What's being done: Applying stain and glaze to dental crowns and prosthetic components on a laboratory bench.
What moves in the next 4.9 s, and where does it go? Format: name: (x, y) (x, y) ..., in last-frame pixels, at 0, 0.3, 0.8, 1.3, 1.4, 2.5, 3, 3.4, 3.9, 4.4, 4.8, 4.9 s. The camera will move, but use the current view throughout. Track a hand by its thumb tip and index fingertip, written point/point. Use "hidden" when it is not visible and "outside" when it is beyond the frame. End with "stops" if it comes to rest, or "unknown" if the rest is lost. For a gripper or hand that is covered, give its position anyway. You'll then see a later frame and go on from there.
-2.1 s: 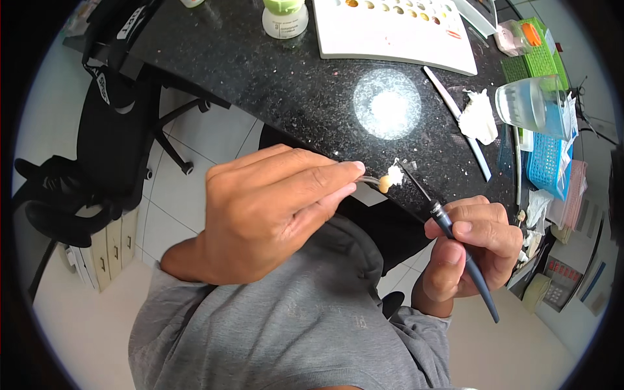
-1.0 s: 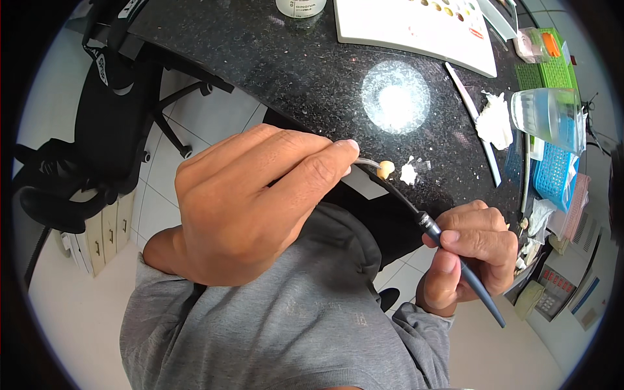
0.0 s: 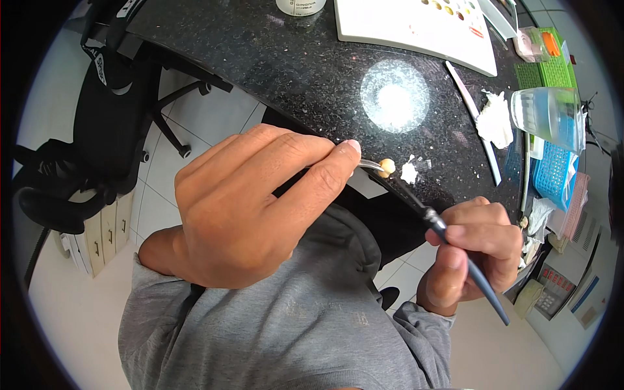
dark blue fine-tipped brush: (455, 248) (582, 183) (553, 122) (551, 243) (478, 258) (456, 244) (453, 248) (449, 251) (455, 247) (456, 242) (457, 238) (452, 241)
metal locking forceps: (366, 164) (350, 156) (354, 152) (363, 155) (364, 155) (366, 156) (366, 153) (368, 151) (365, 157) stops
ivory dental crown: (386, 168) (373, 162) (377, 159) (385, 159) (384, 158) (384, 157) (385, 156) (386, 155) (383, 157) (381, 152) stops
left hand: (327, 168)/(349, 144) (332, 160)/(343, 135) (333, 146)/(340, 125) (330, 146)/(340, 127) (335, 143)/(340, 125) (336, 149)/(344, 131) (339, 144)/(345, 130) (337, 145)/(346, 129) (332, 152)/(342, 132) stops
right hand: (445, 238)/(468, 227) (573, 163)/(576, 141) (520, 93)/(527, 82) (546, 237)/(561, 205) (462, 258)/(489, 238) (433, 234)/(455, 223) (432, 235)/(454, 225) (424, 232)/(448, 228) (436, 233)/(457, 221) unknown

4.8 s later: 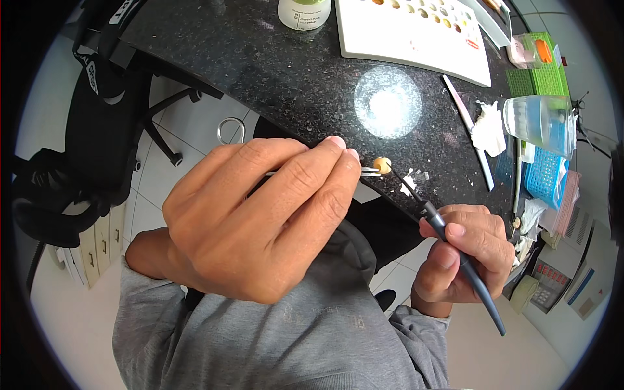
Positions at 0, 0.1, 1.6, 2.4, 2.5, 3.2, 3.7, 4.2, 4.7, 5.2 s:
dark blue fine-tipped brush: (454, 247) (449, 250) (555, 247) (435, 243) (437, 246) (431, 249) (429, 245) (429, 239) (431, 240) (430, 246)
metal locking forceps: (367, 172) (367, 172) (340, 175) (351, 176) (351, 176) (350, 176) (348, 174) (345, 194) (348, 178) (343, 219)
ivory dental crown: (382, 165) (382, 165) (348, 157) (350, 149) (350, 150) (349, 151) (346, 146) (344, 136) (343, 145) (340, 144)
left hand: (336, 170)/(348, 151) (336, 170)/(347, 151) (332, 185)/(342, 160) (343, 184)/(355, 170) (344, 185)/(355, 171) (344, 187)/(355, 173) (341, 181)/(353, 170) (340, 177)/(354, 168) (344, 188)/(353, 172) (351, 191)/(354, 165)
right hand: (427, 232)/(450, 224) (427, 233)/(450, 225) (548, 238)/(568, 211) (406, 233)/(441, 227) (405, 236)/(441, 226) (417, 245)/(440, 226) (396, 239)/(434, 229) (392, 229)/(430, 220) (414, 237)/(439, 220) (416, 245)/(440, 229)

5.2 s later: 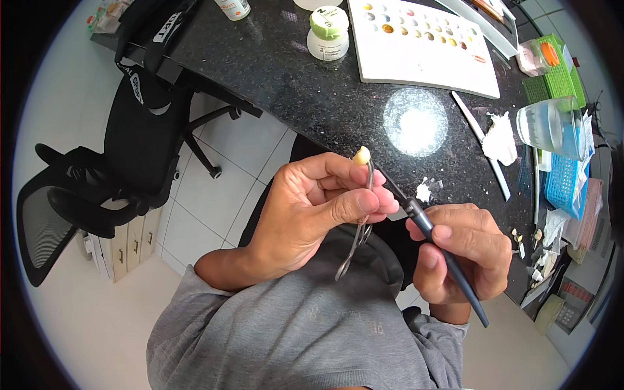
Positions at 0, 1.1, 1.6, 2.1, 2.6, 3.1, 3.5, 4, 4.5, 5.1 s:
dark blue fine-tipped brush: (438, 242) (581, 183) (553, 132) (544, 245) (473, 246) (469, 243) (569, 197) (550, 126) (579, 150) (477, 248)
ivory dental crown: (362, 155) (365, 200) (367, 196) (391, 180) (389, 177) (382, 180) (376, 183) (372, 193) (382, 187) (395, 171)
right hand: (426, 242)/(446, 226) (560, 149)/(563, 135) (520, 102)/(523, 95) (543, 251)/(557, 214) (447, 235)/(470, 220) (444, 233)/(464, 220) (549, 173)/(557, 157) (519, 104)/(522, 95) (564, 131)/(561, 114) (458, 243)/(477, 222)

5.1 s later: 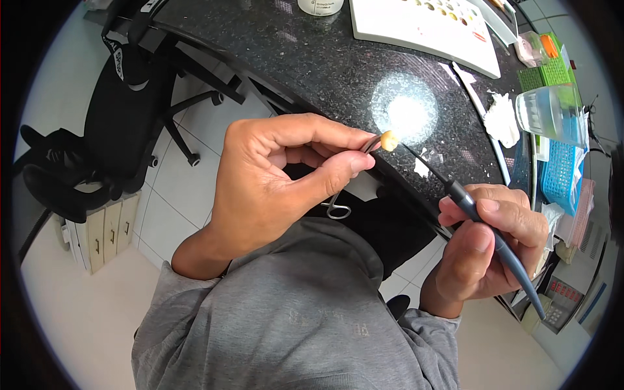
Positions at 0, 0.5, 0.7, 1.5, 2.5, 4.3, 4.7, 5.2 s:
dark blue fine-tipped brush: (487, 229) (486, 226) (483, 223) (479, 229) (554, 107) (475, 236) (475, 241) (575, 128)
metal locking forceps: (337, 195) (340, 193) (341, 192) (345, 192) (355, 185) (355, 182) (356, 182) (320, 187)
ivory dental crown: (389, 140) (385, 138) (385, 138) (387, 140) (366, 166) (376, 142) (376, 143) (362, 170)
left hand: (356, 159)/(365, 141) (358, 160)/(363, 143) (355, 161)/(363, 142) (357, 160)/(365, 141) (355, 162)/(361, 156) (356, 160)/(361, 145) stops
right hand: (464, 225)/(488, 198) (455, 211)/(480, 190) (455, 209)/(478, 191) (452, 213)/(478, 196) (523, 84)/(524, 78) (442, 216)/(464, 199) (445, 218)/(468, 203) (544, 96)/(546, 85)

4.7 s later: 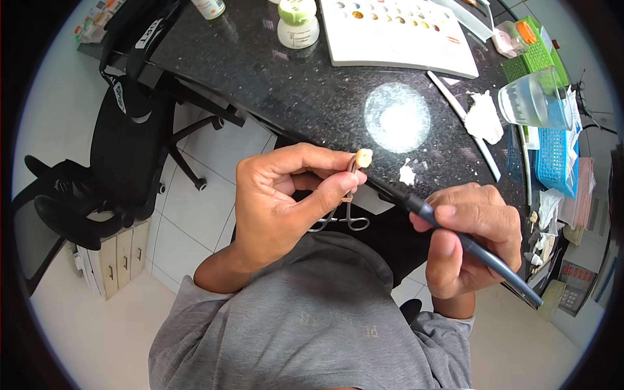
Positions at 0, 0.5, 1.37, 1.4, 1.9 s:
dark blue fine-tipped brush: (460, 238) (557, 112) (575, 191) (561, 204) (468, 240)
metal locking forceps: (349, 196) (317, 204) (327, 192) (328, 192) (320, 192)
ivory dental crown: (364, 158) (354, 184) (379, 188) (380, 187) (383, 177)
left hand: (345, 176)/(351, 162) (344, 186)/(351, 166) (342, 189)/(353, 170) (343, 188)/(354, 169) (345, 184)/(357, 166)
right hand: (431, 220)/(448, 204) (521, 87)/(522, 76) (568, 174)/(562, 135) (555, 195)/(554, 155) (444, 233)/(464, 215)

